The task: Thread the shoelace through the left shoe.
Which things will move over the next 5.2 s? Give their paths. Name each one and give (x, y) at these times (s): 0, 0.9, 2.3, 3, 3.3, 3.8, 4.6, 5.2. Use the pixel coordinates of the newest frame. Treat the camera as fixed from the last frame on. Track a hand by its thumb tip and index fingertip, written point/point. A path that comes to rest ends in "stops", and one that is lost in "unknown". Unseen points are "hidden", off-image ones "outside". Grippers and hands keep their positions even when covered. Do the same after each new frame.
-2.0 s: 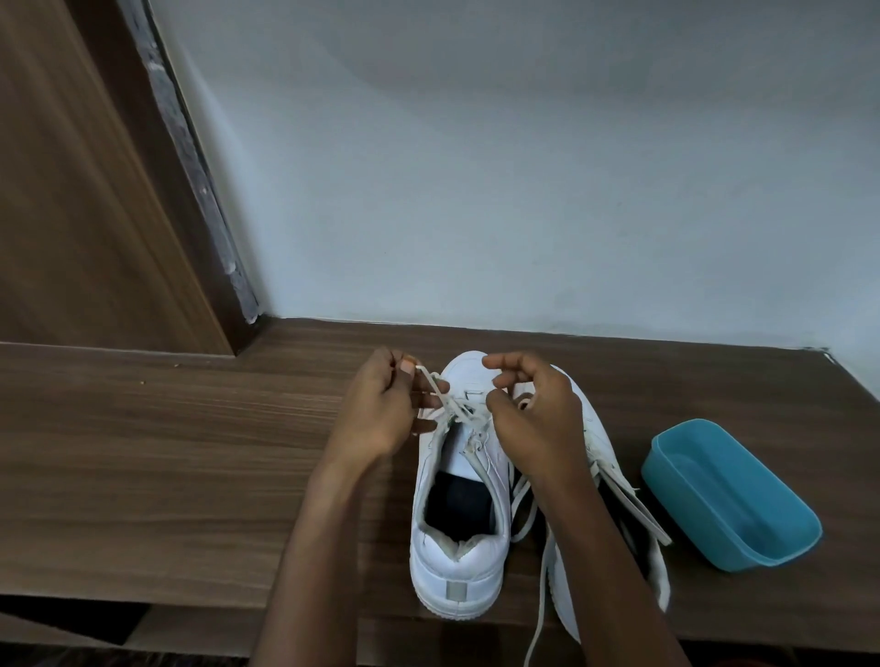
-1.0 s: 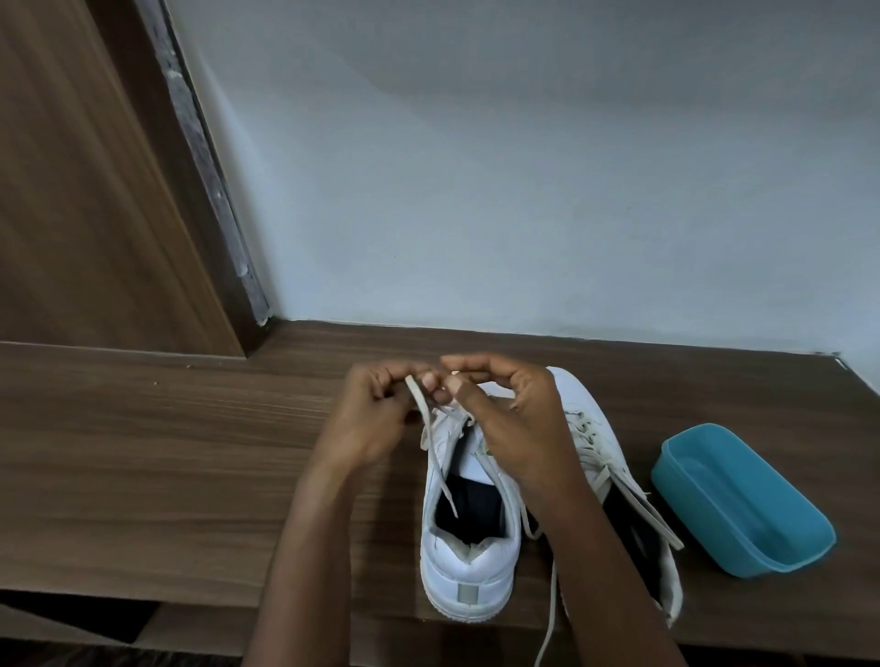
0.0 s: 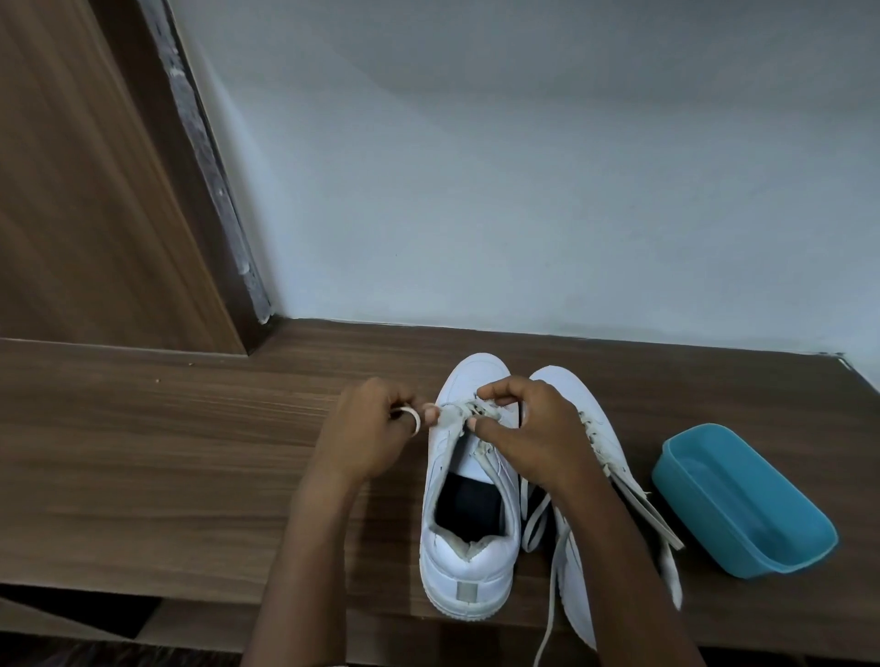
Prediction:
white shoelace: (417, 417) (437, 417) (443, 422) (426, 421) (425, 422) (425, 420) (433, 428) (417, 429)
left hand: (431, 410)/(420, 428) (449, 429)/(459, 409) (439, 413)/(447, 426) (434, 373)/(433, 422) (427, 364)/(417, 421) (455, 410)/(446, 421) (446, 403)/(448, 436) (374, 454)/(377, 425)
right hand: (472, 416)/(478, 393) (492, 409)/(490, 407) (472, 425)/(485, 400) (459, 435)/(483, 408) (459, 439)/(479, 406) (497, 421)/(502, 433) (514, 420)/(514, 432) (512, 396)/(509, 395)

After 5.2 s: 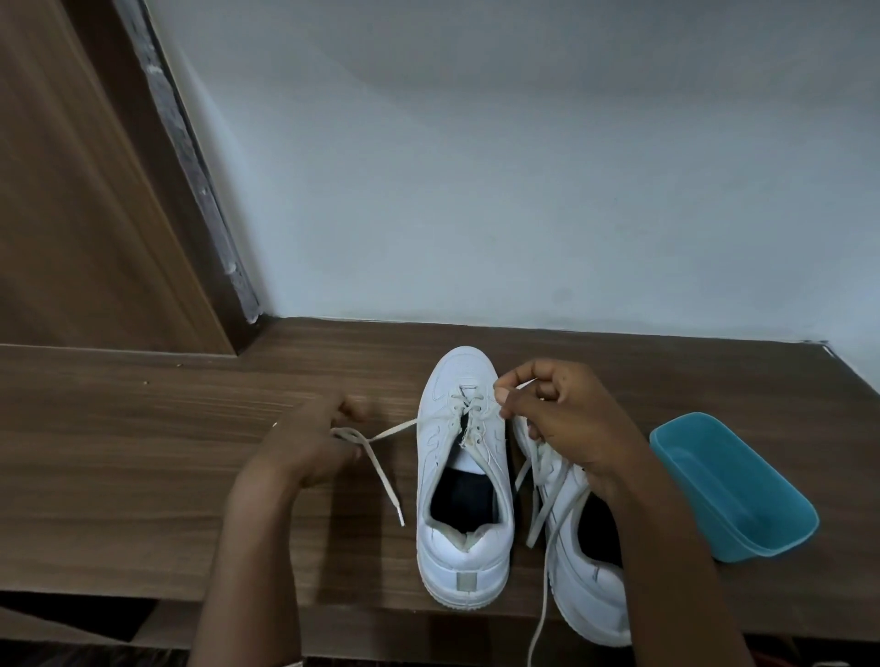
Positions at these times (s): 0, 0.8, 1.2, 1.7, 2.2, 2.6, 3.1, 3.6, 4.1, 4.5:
white shoelace: (406, 425) (502, 364) (529, 377) (528, 377) (498, 363) (511, 368) (483, 417) (457, 411) stops
left hand: (364, 450)/(366, 421) (458, 369)/(462, 380) (435, 400)/(434, 392) (521, 382)/(530, 366) (440, 373)/(445, 375) (452, 377)/(443, 402) (472, 441)/(449, 427) (438, 436)/(441, 433) (441, 431)/(443, 431) (440, 424)/(444, 429)
right hand: (499, 389)/(496, 388) (603, 354)/(580, 337) (698, 338)/(675, 318) (543, 371)/(530, 354) (611, 350)/(587, 335) (643, 323)/(620, 320) (545, 342)/(544, 338) (474, 413)/(469, 409) (470, 421)/(461, 429) (454, 423)/(454, 417)

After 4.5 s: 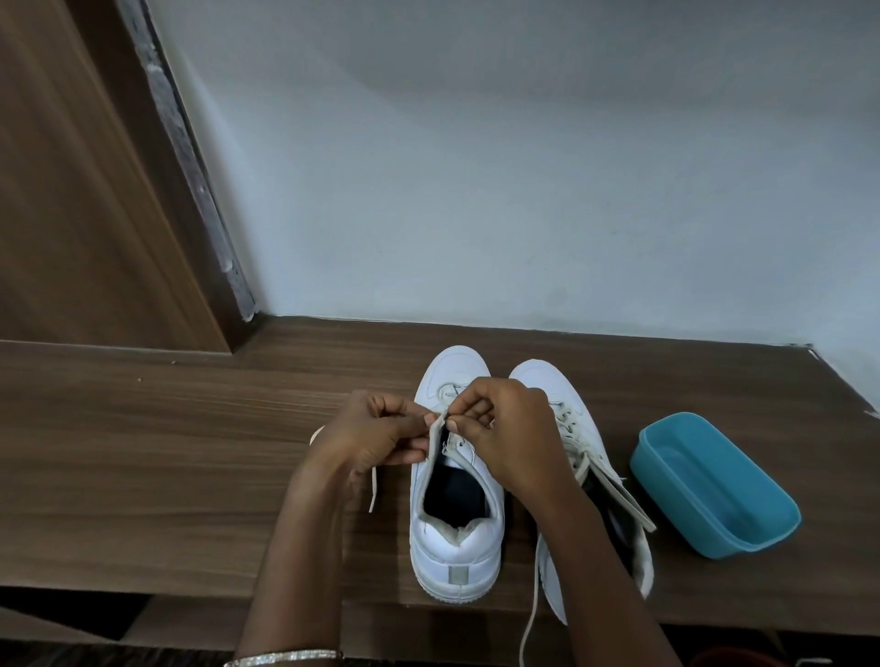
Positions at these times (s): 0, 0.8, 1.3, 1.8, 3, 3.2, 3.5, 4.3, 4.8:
white shoelace: (447, 413) (379, 418) (417, 404) (406, 419) (399, 414) (409, 418) (411, 427) (396, 411) (384, 400)
left hand: (435, 421)/(438, 427) (303, 317)/(318, 328) (405, 363)/(411, 384) (417, 398)/(406, 382) (433, 415)/(421, 402) (433, 426)/(412, 438) (416, 419)/(412, 451) (414, 405)/(403, 406) (368, 331)/(378, 370)
right hand: (448, 420)/(449, 415) (459, 408)/(461, 391) (475, 394)/(475, 389) (469, 401)/(477, 394) (440, 462)/(455, 394) (441, 461)/(461, 401) (442, 458)/(460, 409) (442, 453)/(455, 409) (413, 377)/(411, 393)

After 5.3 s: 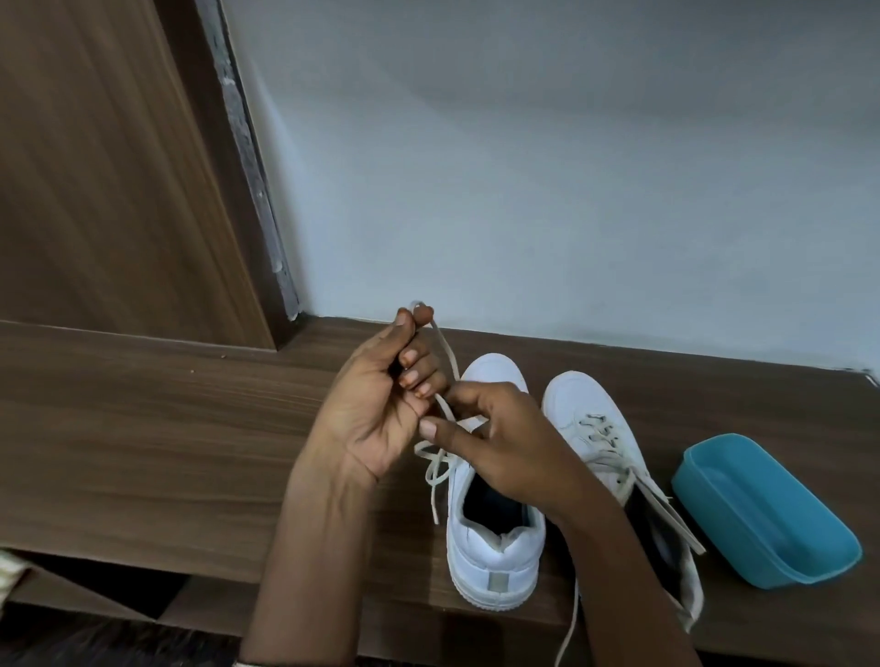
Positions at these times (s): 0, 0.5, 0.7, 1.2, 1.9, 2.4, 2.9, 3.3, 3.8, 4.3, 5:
white shoelace: (443, 406) (433, 402) (429, 401) (473, 425) (483, 429) (505, 426) (504, 427) (512, 428) (514, 422) (549, 391) (537, 392)
white sneaker: (495, 484) (495, 484) (495, 484) (495, 484) (498, 482) (498, 482) (498, 482) (496, 482) (500, 480) (515, 478) (514, 481)
left hand: (410, 313)/(426, 318) (362, 361)/(388, 373) (371, 385)/(355, 386) (489, 395)/(496, 420) (488, 407)/(490, 410) (497, 430)/(498, 438) (497, 420)/(492, 432) (516, 428)/(515, 431) (507, 409)/(503, 409) (537, 408)/(535, 411) (509, 364)/(529, 361)
right hand: (420, 426)/(423, 424) (539, 345)/(510, 383) (525, 377)/(496, 376) (494, 396)/(514, 394) (523, 450)/(532, 453) (533, 454)/(530, 445) (533, 457)/(529, 447) (535, 417)/(528, 444) (536, 416)/(531, 422) (607, 344)/(603, 349) (551, 375)/(536, 407)

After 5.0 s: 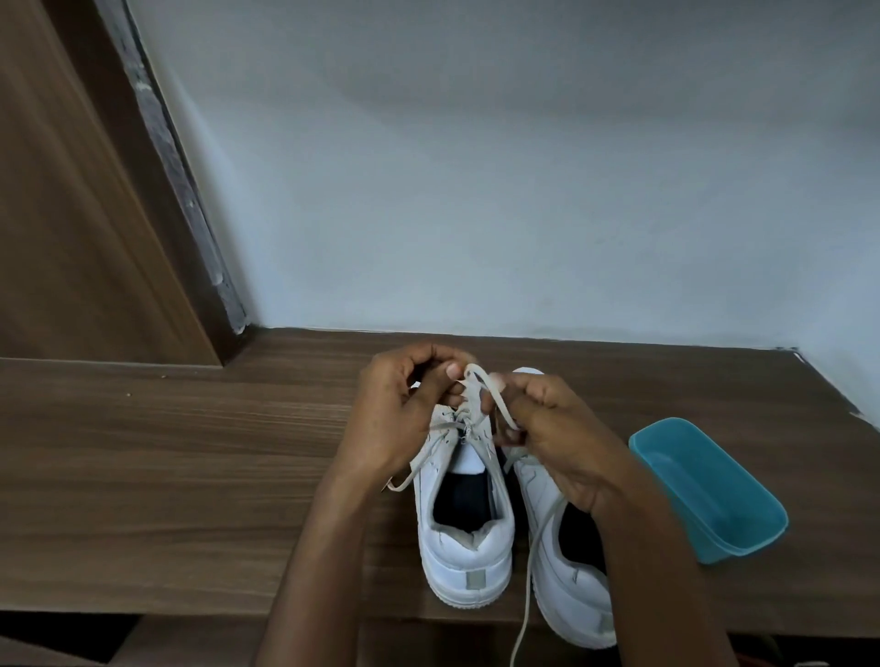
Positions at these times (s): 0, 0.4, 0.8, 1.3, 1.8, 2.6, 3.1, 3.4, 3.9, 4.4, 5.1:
white shoelace: (478, 392) (500, 410) (479, 445) (483, 420) (497, 422) (460, 429) (460, 425) (458, 426) (475, 436) (476, 427) (456, 431)
left hand: (450, 365)/(468, 361) (423, 411)/(409, 399) (472, 475)/(421, 386) (457, 467)/(407, 382) (463, 470)/(425, 403) (439, 450)/(433, 454) (413, 420)/(419, 442) (409, 419)/(418, 447) (462, 456)/(439, 434) (441, 451)/(437, 447) (428, 443)/(434, 445)
right hand: (492, 374)/(478, 407) (582, 322)/(575, 340) (478, 417)/(477, 424) (479, 376)/(477, 393) (522, 364)/(543, 408) (476, 418)/(477, 430) (495, 414)/(491, 437) (497, 414)/(507, 440) (516, 394)/(511, 362) (487, 400)/(483, 380) (457, 432)/(455, 414)

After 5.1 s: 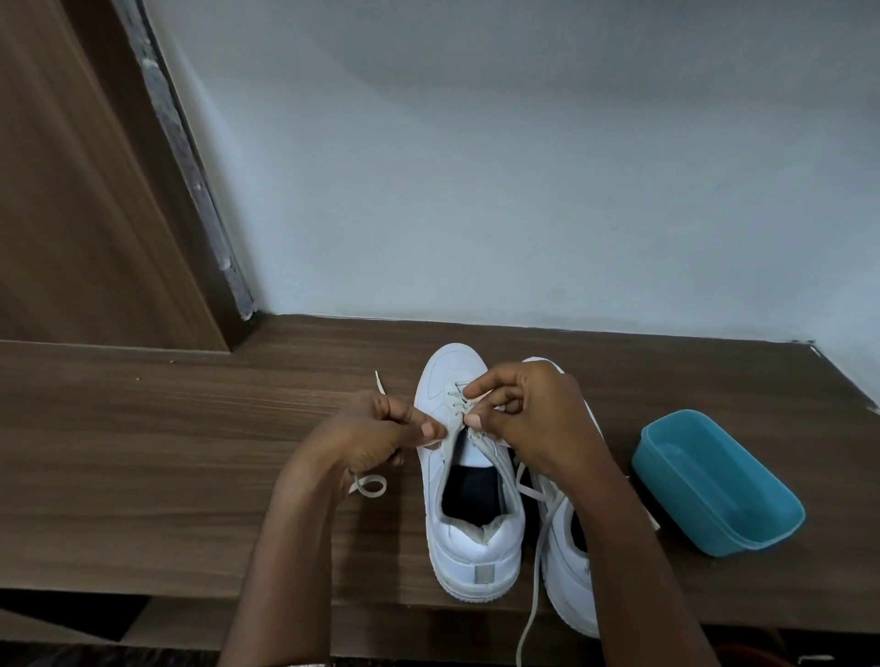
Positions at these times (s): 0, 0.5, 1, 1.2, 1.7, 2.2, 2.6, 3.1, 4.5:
white shoelace: (467, 419) (463, 421) (454, 423) (452, 424) (456, 429) (449, 424) (427, 415) (387, 414) (393, 427)
white sneaker: (469, 473) (471, 473) (469, 473) (469, 473) (469, 470) (440, 470) stops
left hand: (438, 431)/(444, 433) (446, 448)/(446, 444) (439, 449)/(442, 441) (441, 451)/(444, 444) (437, 443)/(443, 435) (423, 394)/(417, 399) (427, 382)/(431, 385) (312, 324)/(315, 331) (381, 388)/(388, 403)
right hand: (468, 421)/(466, 403) (452, 411)/(464, 408) (463, 427)/(453, 409) (465, 427)/(458, 415) (454, 443)/(460, 429) (464, 394)/(462, 393) (408, 432)/(425, 422) (419, 448)/(426, 419) (420, 472)/(428, 419)

